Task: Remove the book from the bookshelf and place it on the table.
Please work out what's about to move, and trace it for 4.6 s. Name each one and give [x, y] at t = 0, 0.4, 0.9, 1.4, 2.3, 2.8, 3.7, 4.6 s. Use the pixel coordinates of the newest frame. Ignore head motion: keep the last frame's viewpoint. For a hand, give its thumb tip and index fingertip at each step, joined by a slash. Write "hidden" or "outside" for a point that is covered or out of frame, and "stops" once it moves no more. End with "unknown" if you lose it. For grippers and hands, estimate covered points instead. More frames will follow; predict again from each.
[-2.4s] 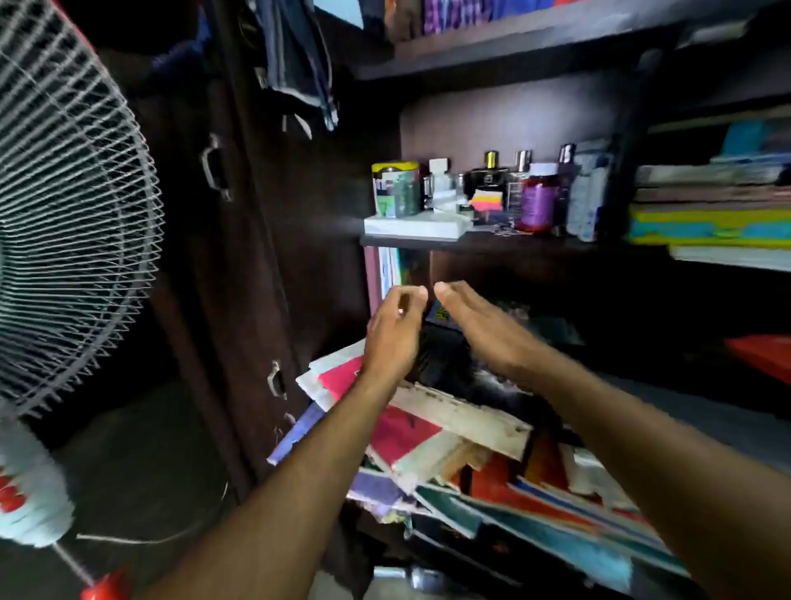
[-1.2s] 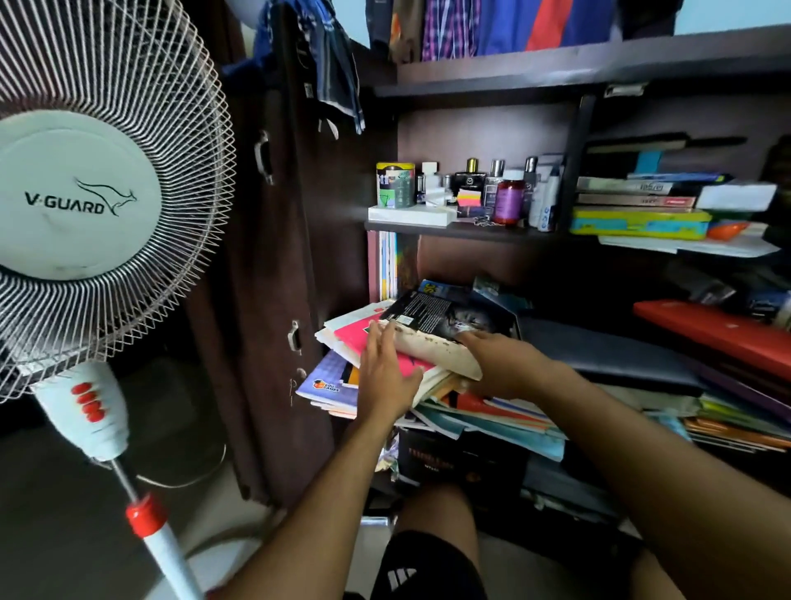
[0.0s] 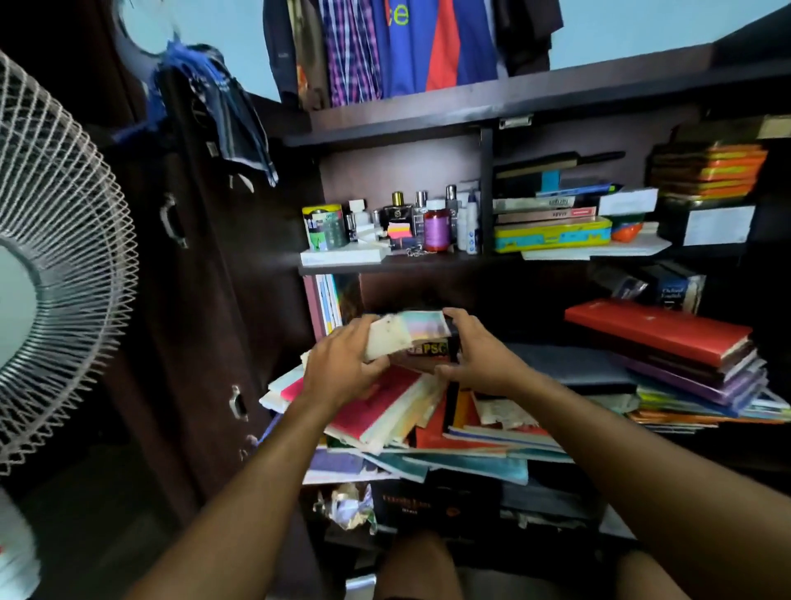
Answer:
thick cream book with one black cover: [405, 336] [358, 341] [459, 310] outside outside outside outside outside
left hand: [387, 354]/[374, 320] [352, 338]/[327, 306] [442, 298]/[431, 277] outside outside outside outside outside
right hand: [435, 371]/[441, 314] [372, 327]/[394, 295] [480, 252]/[512, 232] outside outside outside outside outside

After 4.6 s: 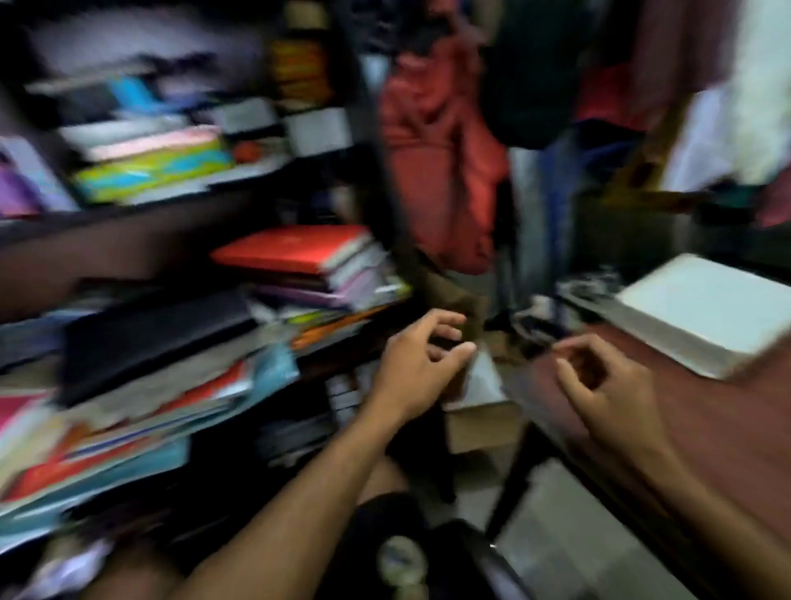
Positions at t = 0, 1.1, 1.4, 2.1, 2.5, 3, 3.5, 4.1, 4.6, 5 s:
thick cream book with one black cover: [704, 309] [704, 309] [704, 309] [704, 309] [704, 309] [704, 309] [704, 309] [716, 309] [740, 311] [748, 314]
black leather diary stacked with a worn book: [154, 346] [140, 356] [154, 346] [744, 454] outside outside outside outside outside outside
left hand: [469, 349]/[462, 326] [166, 408]/[85, 350] [56, 349]/[78, 347] [676, 452]/[617, 409] outside/[689, 409] outside outside [761, 388]/[757, 337] [660, 337]/[644, 277] [659, 341]/[656, 296]
right hand: [559, 367]/[556, 357] [220, 316]/[254, 325] [253, 317]/[273, 314] outside outside outside outside outside outside outside

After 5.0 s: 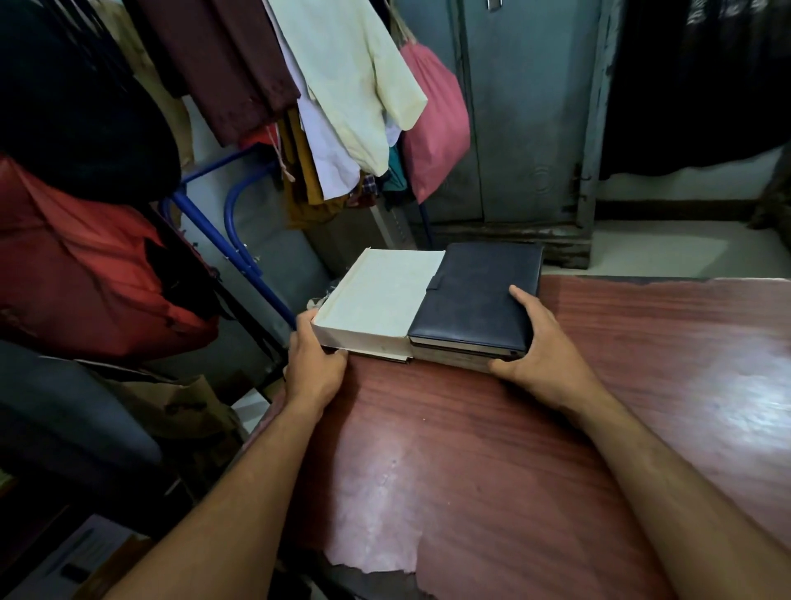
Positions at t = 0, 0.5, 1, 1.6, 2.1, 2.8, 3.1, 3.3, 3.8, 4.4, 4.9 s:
left hand: [342, 351]/[319, 312] [234, 459]/[209, 398] outside unknown
right hand: [488, 368]/[510, 288] [374, 396]/[379, 339] outside outside unknown

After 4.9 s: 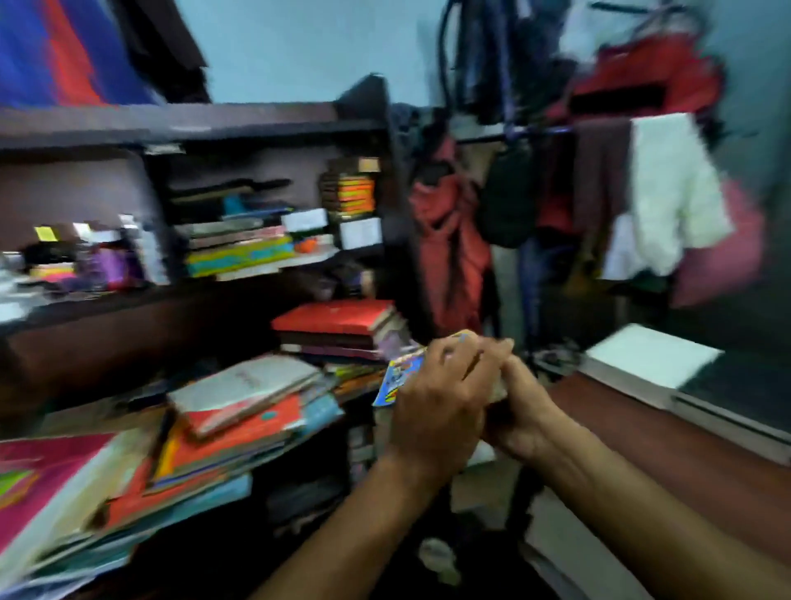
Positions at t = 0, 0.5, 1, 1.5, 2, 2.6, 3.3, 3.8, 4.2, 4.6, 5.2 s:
blue Focus PSC book: [426, 384] [705, 448] outside outside outside outside hidden hidden hidden hidden hidden
left hand: [489, 389]/[509, 340] [654, 516]/[681, 436] [761, 523]/[767, 476] [756, 514]/[743, 492] [756, 508]/[747, 489] [752, 506]/[747, 490] [449, 375]/[450, 361] [214, 458]/[203, 424] [241, 447]/[198, 407] [350, 388]/[343, 373] [349, 356]/[357, 359]
right hand: [472, 341]/[452, 348] [760, 470]/[700, 449] outside outside outside outside [499, 414]/[496, 401] [279, 456]/[278, 418] [309, 418]/[312, 390] [377, 366]/[379, 311] [360, 367]/[349, 322]

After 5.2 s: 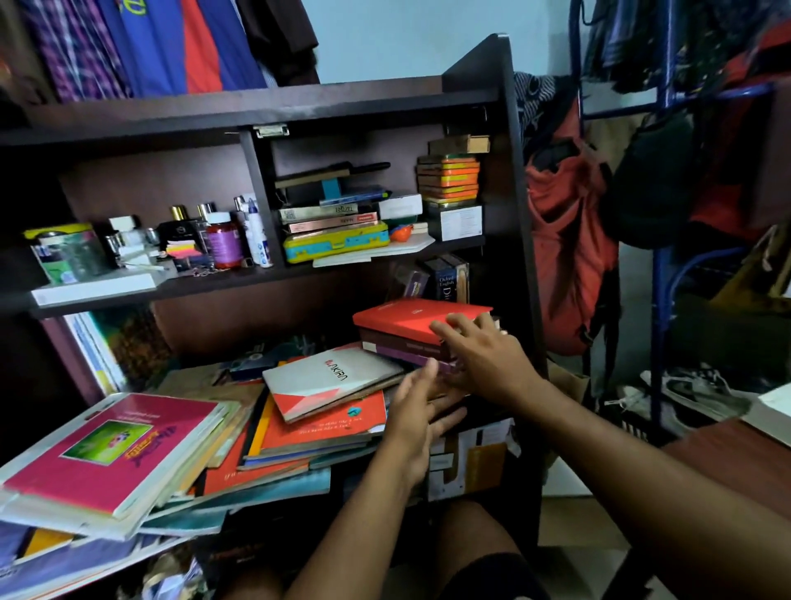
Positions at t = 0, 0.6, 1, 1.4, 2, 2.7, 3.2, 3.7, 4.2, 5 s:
red diary: [420, 319] [514, 358] [776, 471] [787, 453] outside outside outside outside outside outside
maroon diary: [408, 345] [518, 460] [741, 555] [740, 503] [766, 544] outside outside outside outside outside
purple and white diary: [414, 359] [518, 472] [734, 570] [721, 511] [747, 471] [747, 471] [747, 471] [747, 471] [763, 469] [776, 470]
left hand: [437, 363]/[444, 366] [504, 388]/[486, 360] [749, 476]/[727, 436] outside/[741, 424] outside/[764, 442] outside outside outside outside/[740, 463] outside/[765, 499]
right hand: [446, 374]/[438, 323] [551, 377]/[563, 356] outside outside outside outside outside outside outside outside

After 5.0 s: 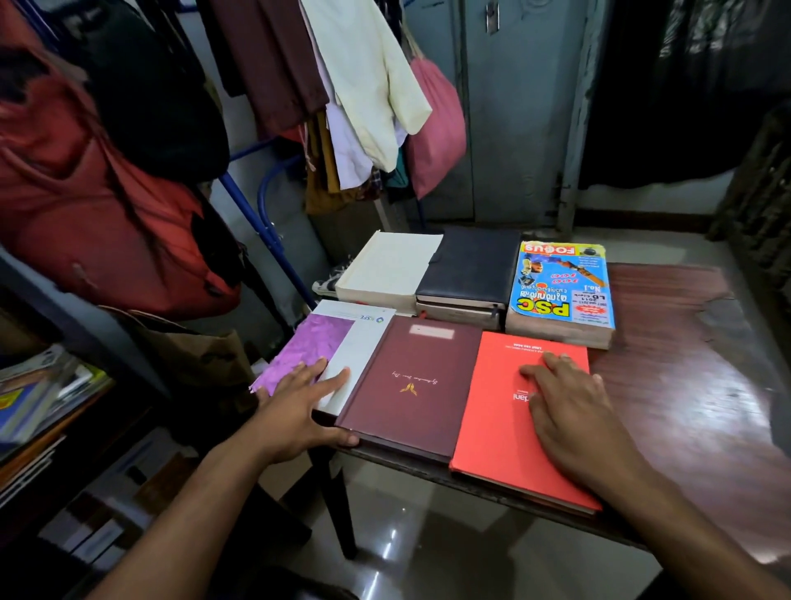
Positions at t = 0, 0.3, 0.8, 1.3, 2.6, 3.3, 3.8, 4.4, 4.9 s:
red diary: [528, 414] [526, 398] [533, 406] [535, 399] [528, 429] hidden hidden hidden hidden
purple and white diary: [324, 355] [324, 354] [325, 357] [333, 357] [286, 371] hidden hidden hidden hidden
left hand: [355, 441]/[347, 369] [356, 436]/[352, 376] [351, 437]/[358, 386] [289, 347]/[273, 343] [211, 382]/[224, 375] unknown
right hand: [532, 395]/[524, 374] [456, 480]/[445, 390] [453, 488]/[441, 421] [446, 480]/[441, 422] [271, 503]/[267, 433] outside unknown

